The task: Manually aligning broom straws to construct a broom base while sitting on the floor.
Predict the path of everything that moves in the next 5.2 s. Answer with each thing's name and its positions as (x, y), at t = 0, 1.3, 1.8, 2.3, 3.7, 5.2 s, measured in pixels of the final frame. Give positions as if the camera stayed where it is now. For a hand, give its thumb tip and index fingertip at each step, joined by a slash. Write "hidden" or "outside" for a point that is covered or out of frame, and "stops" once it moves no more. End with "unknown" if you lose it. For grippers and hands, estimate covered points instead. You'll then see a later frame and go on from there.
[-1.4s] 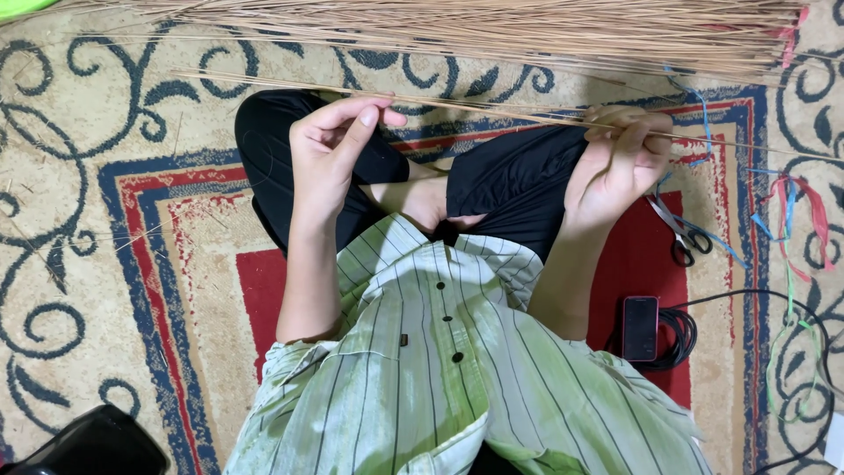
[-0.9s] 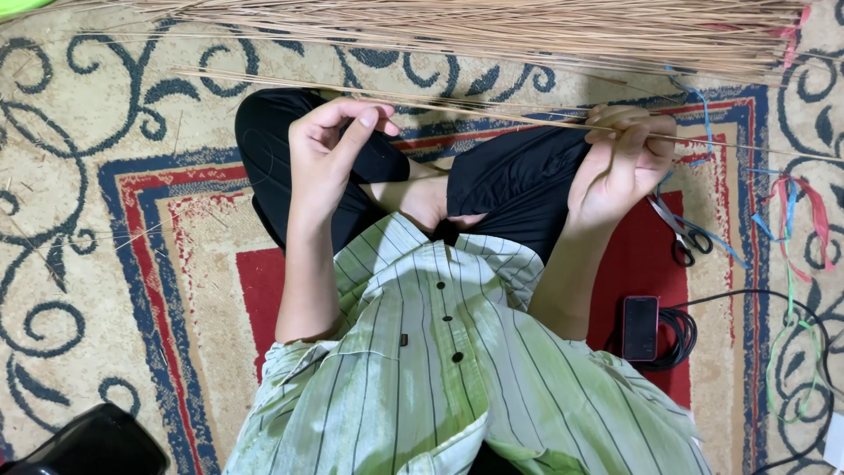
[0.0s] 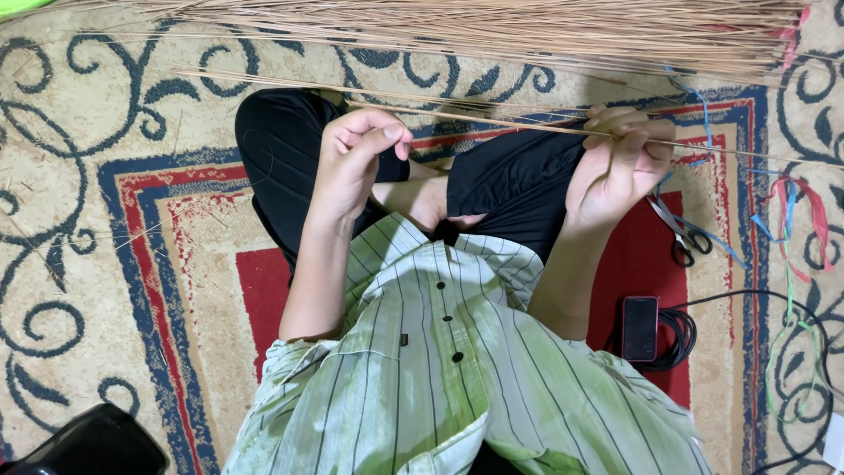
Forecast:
left hand: (401, 127)/(412, 134) (390, 121)/(390, 123) (384, 121)/(378, 110) (368, 113)/(366, 111) (365, 116)/(362, 104) (366, 108)/(365, 109)

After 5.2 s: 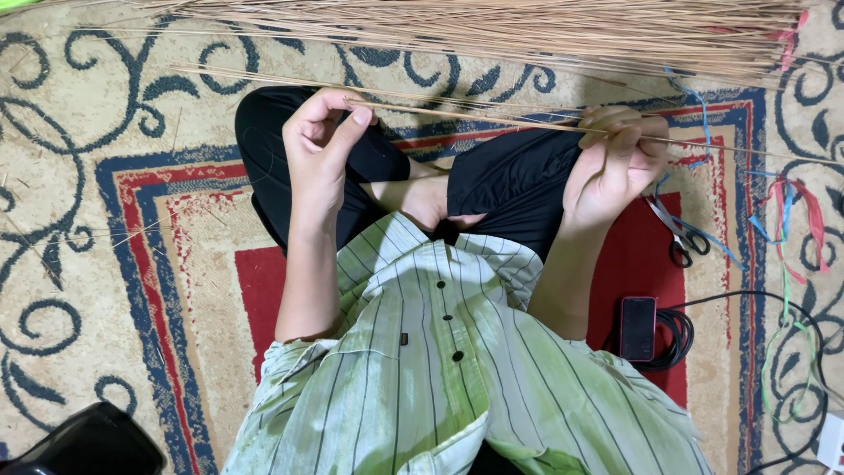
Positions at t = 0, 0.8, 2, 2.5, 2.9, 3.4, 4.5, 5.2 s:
left hand: (370, 107)/(369, 107) (365, 112)/(374, 114) (367, 119)/(368, 120) (368, 115)/(368, 122) (393, 132)/(390, 136) (384, 127)/(387, 120) (413, 137)/(392, 113) (363, 110)/(371, 100)

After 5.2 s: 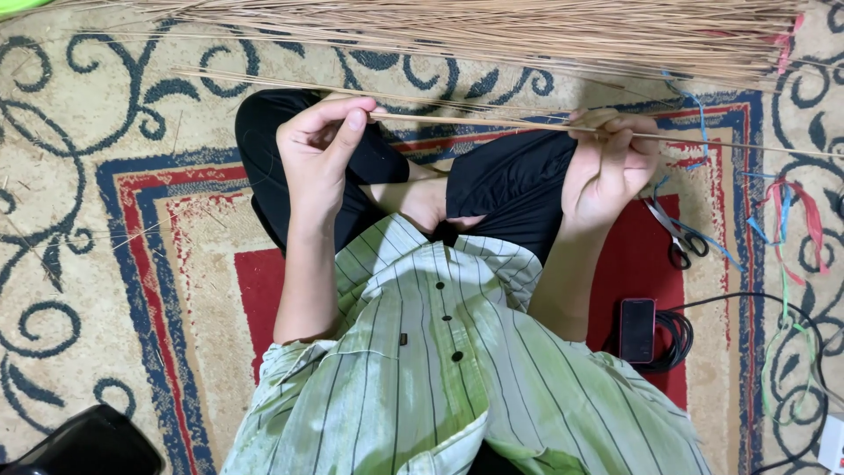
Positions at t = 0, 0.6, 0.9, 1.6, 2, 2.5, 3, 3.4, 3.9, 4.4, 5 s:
long thin tan broom straw: (738, 146) (738, 157) (738, 152) (739, 158) (738, 160) (739, 164) (740, 163) (742, 163) (741, 153) (742, 145) (743, 157)
left hand: (363, 112)/(372, 103) (372, 126)/(377, 109) (371, 127)/(380, 115) (403, 142)/(388, 116) (392, 133)/(393, 121) (387, 121)/(387, 123) (399, 128)/(397, 130) (403, 143)/(391, 120) (381, 122)/(386, 113) (393, 128)/(387, 115) (411, 135)/(389, 109)
right hand: (630, 129)/(612, 126) (631, 143)/(612, 143) (631, 142)/(612, 143) (631, 145)/(615, 146) (628, 144)/(611, 146) (620, 145)/(604, 148) (611, 148)/(596, 150) (617, 149)/(600, 152) (620, 143)/(604, 146) (621, 139)/(611, 138) (619, 143)/(612, 142)

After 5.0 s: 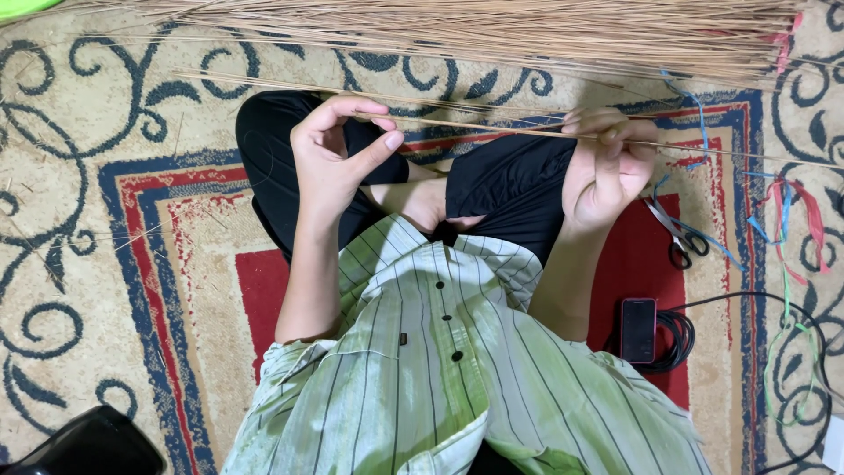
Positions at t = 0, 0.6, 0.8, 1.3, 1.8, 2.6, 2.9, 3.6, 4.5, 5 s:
long thin tan broom straw: (738, 154) (734, 152) (733, 152) (734, 160) (736, 160) (730, 168) (723, 156) (689, 122) (602, 117) (512, 111)
left hand: (409, 135)/(387, 109) (400, 138)/(393, 122) (387, 133)/(377, 119) (373, 128)/(364, 114) (359, 119)/(361, 106) (352, 107)/(350, 96) (330, 99)/(334, 104) (417, 125)/(436, 114) (430, 115)/(450, 131) (389, 103)/(402, 98)
right hand: (616, 141)/(610, 141) (610, 143)/(603, 144) (615, 145)/(606, 144) (621, 146)/(611, 146) (618, 144)/(612, 145) (598, 150)/(597, 149) (582, 135)/(584, 128) (522, 123)/(524, 118) (545, 118)/(554, 112) (587, 113)/(594, 110)

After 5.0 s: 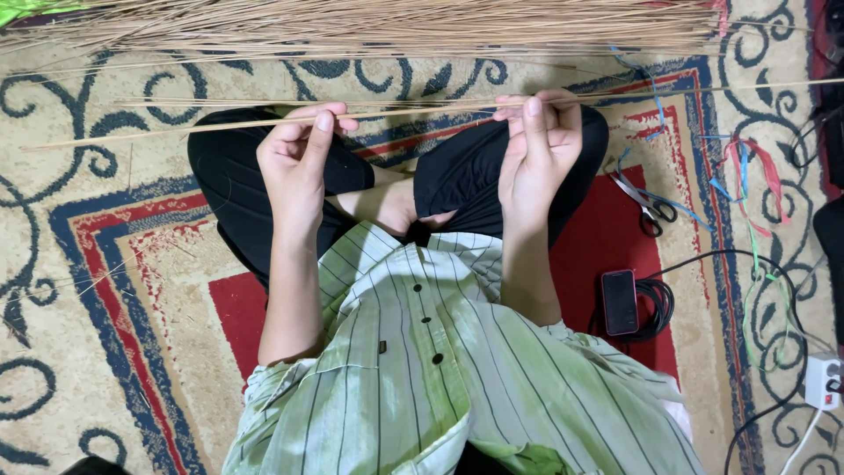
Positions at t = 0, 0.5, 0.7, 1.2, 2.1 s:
long thin tan broom straw: (455, 108) (491, 109) (417, 101) (363, 131) (274, 121)
left hand: (329, 115)/(343, 108) (355, 115)/(365, 107) (265, 106)/(281, 113) (388, 126)/(395, 120) (360, 109)/(374, 108)
right hand: (530, 102)/(536, 99) (471, 108)/(479, 104) (531, 95)/(538, 90) (479, 109)/(486, 108) (493, 105)/(497, 102)

